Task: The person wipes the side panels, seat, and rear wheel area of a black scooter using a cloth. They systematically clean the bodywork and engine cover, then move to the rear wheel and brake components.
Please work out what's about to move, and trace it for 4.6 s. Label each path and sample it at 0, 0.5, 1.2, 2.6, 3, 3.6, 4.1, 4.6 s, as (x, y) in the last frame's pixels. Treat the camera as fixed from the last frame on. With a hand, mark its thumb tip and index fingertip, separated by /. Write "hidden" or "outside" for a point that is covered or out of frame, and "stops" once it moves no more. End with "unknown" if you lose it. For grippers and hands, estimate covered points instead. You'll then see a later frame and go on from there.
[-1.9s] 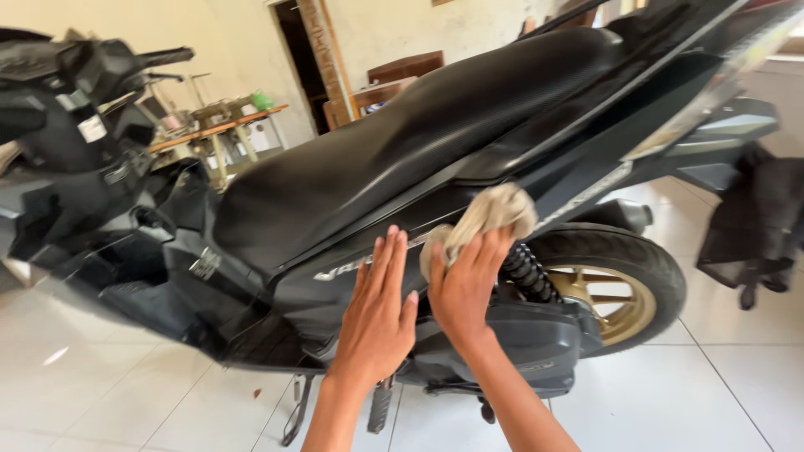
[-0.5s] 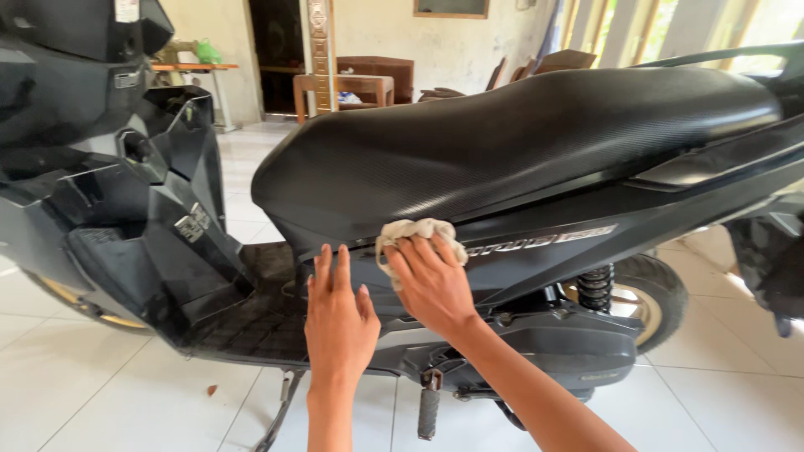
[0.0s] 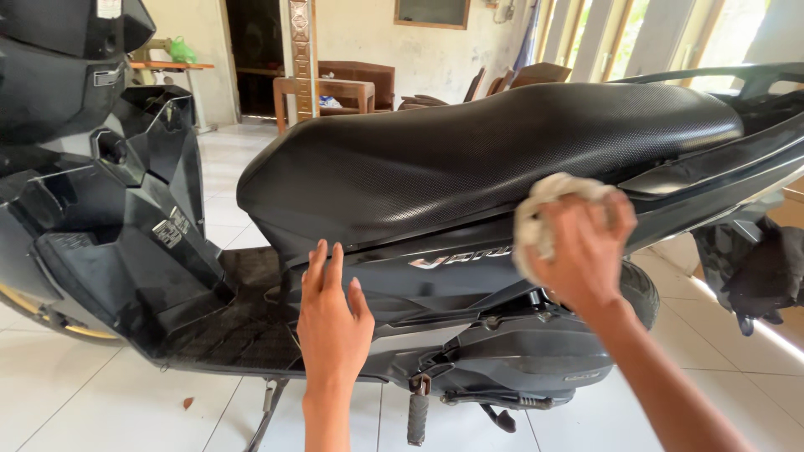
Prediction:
beige cleaning cloth: (559, 222) (402, 260) (549, 225) (617, 212) (645, 211) (587, 248) (505, 258) (343, 312)
left hand: (352, 282)/(335, 249) (360, 277)/(344, 241) (362, 274)/(347, 234) (427, 269)/(419, 231) (482, 268)/(476, 228) (503, 267)/(498, 223) (405, 306)/(405, 263) (359, 320)/(352, 279)
right hand: (531, 234)/(545, 205) (386, 282)/(386, 259) (526, 244)/(536, 209) (578, 215)/(604, 195) (617, 216)/(635, 200) (551, 255)/(598, 238) (470, 276)/(492, 247) (348, 340)/(332, 309)

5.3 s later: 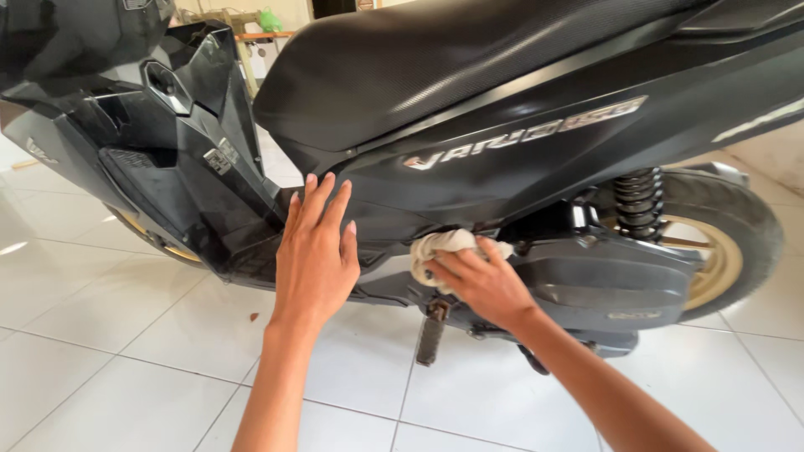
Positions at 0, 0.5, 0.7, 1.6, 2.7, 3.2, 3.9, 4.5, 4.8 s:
beige cleaning cloth: (450, 257) (593, 268) (622, 286) (596, 283) (577, 226) (597, 274) (599, 292) (536, 235) (536, 235)
left hand: (348, 224)/(344, 185) (402, 239)/(403, 195) (421, 243)/(422, 199) (476, 249)/(478, 199) (482, 251)/(483, 189) (486, 252)/(488, 192) (486, 259)/(487, 196) (488, 257)/(486, 196) (485, 259)/(482, 203)
right hand: (457, 280)/(428, 260) (589, 297)/(577, 265) (603, 312)/(600, 275) (578, 305)/(582, 279) (529, 242)/(550, 230) (564, 298)/(574, 265) (567, 312)/(581, 277) (489, 250)/(508, 230) (497, 247)/(505, 229)

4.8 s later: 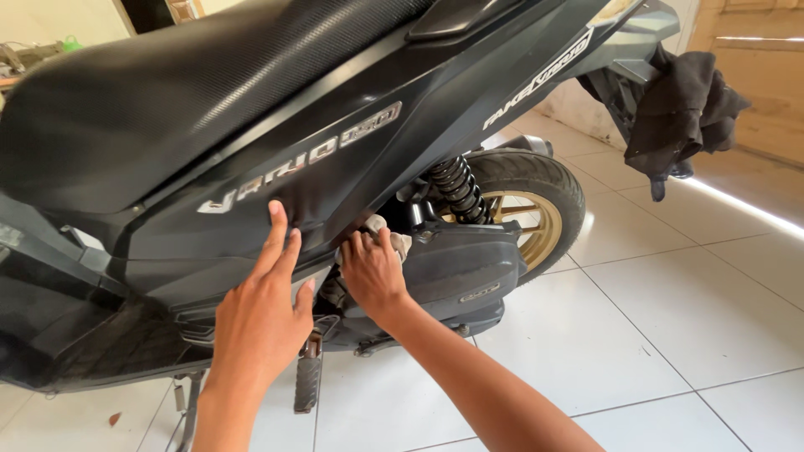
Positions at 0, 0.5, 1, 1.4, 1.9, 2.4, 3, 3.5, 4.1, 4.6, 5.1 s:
beige cleaning cloth: (381, 239) (381, 240) (373, 252) (356, 271) (379, 251) (482, 247) (539, 261) (529, 250) (511, 303) (506, 321) (536, 294)
left hand: (308, 287)/(293, 229) (309, 285)/(291, 232) (309, 284)/(289, 232) (307, 286)/(287, 234) (310, 280)/(289, 232) (412, 287)/(401, 234) (492, 293)/(503, 222) (501, 297)/(508, 223) stops
right hand: (346, 261)/(350, 240) (348, 261)/(351, 249) (343, 279)/(342, 261) (341, 310)/(328, 289) (361, 288)/(362, 255) (455, 277)/(469, 233) (552, 249)/(554, 250) (526, 240)/(526, 240) (518, 294)/(509, 295) (519, 306)/(497, 315) (495, 309)/(518, 286)

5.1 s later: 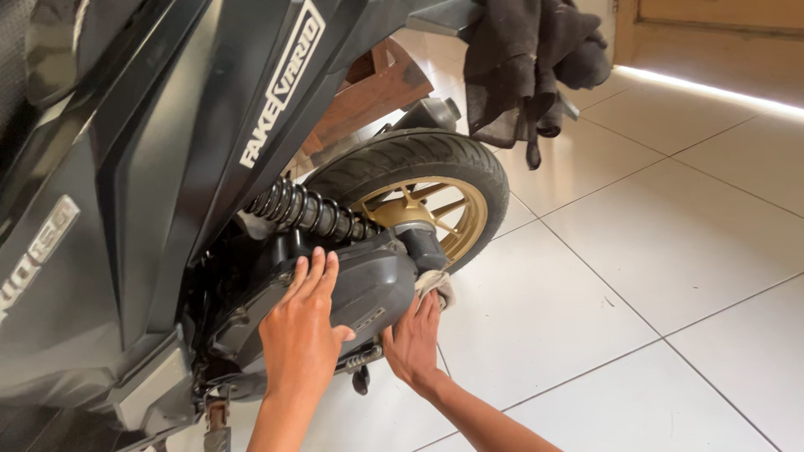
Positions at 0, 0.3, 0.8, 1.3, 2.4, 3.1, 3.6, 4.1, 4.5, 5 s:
beige cleaning cloth: (433, 290) (429, 291) (435, 292) (426, 289) (419, 236) (417, 242) (384, 279) (283, 293) (370, 263) (310, 267)
left hand: (346, 336)/(332, 251) (345, 335)/(331, 251) (345, 335)/(329, 248) (346, 335)/(331, 250) (345, 336)/(328, 251) (343, 338)/(325, 252) (331, 352)/(267, 263) (271, 365)/(250, 287) (293, 363)/(249, 273) (292, 362)/(247, 281)
right hand: (388, 320)/(411, 286) (421, 292)/(431, 290) (399, 316)/(418, 296) (420, 296)/(436, 284) (422, 253)/(424, 239) (424, 256)/(422, 236) (386, 301)/(392, 278) (268, 348)/(263, 321) (366, 293)/(369, 266) (288, 300)/(283, 261)

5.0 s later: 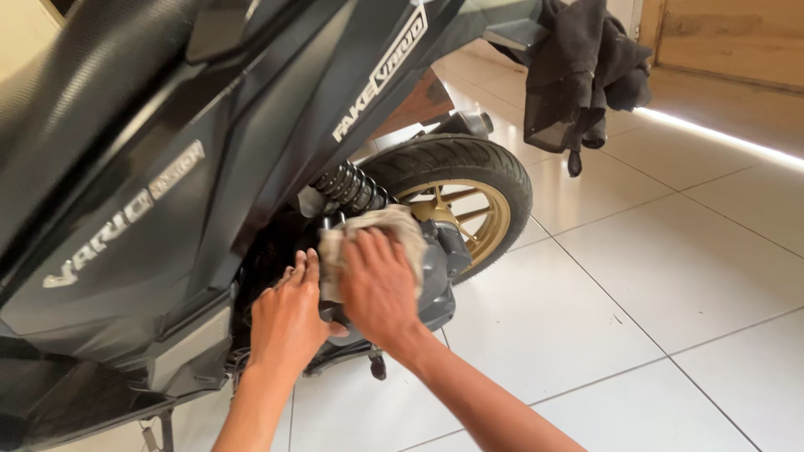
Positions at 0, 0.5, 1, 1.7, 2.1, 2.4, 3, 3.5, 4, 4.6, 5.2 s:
beige cleaning cloth: (371, 246) (392, 238) (370, 246) (405, 232) (449, 245) (436, 238) (447, 252) (436, 218) (384, 250) (381, 255) (434, 222)
right hand: (347, 274)/(347, 238) (377, 247)/(392, 235) (337, 262)/(353, 239) (403, 233)/(409, 223) (449, 239)/(434, 234) (439, 224)/(426, 240) (450, 236)/(439, 251) (421, 227)/(451, 209) (385, 252)/(389, 223) (344, 268)/(351, 239) (427, 219)/(436, 207)

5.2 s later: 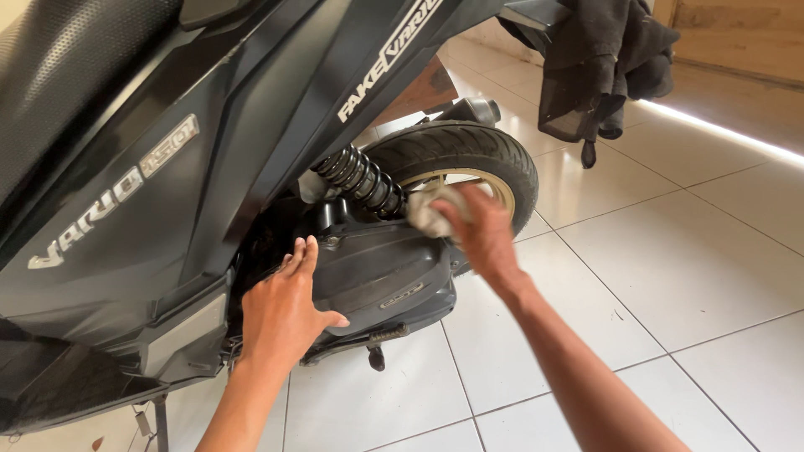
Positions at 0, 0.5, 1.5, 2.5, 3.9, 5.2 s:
beige cleaning cloth: (440, 210) (422, 227) (358, 244) (369, 262) (418, 230) (337, 262)
left hand: (343, 324)/(310, 234) (343, 323)/(308, 232) (342, 319)/(310, 246) (335, 312)/(311, 236) (344, 326)/(311, 235) (317, 307)/(296, 244)
right hand: (432, 207)/(442, 194) (375, 267)/(364, 216) (323, 313)/(316, 241) (339, 306)/(334, 271) (403, 254)/(403, 220) (315, 295)/(301, 255)

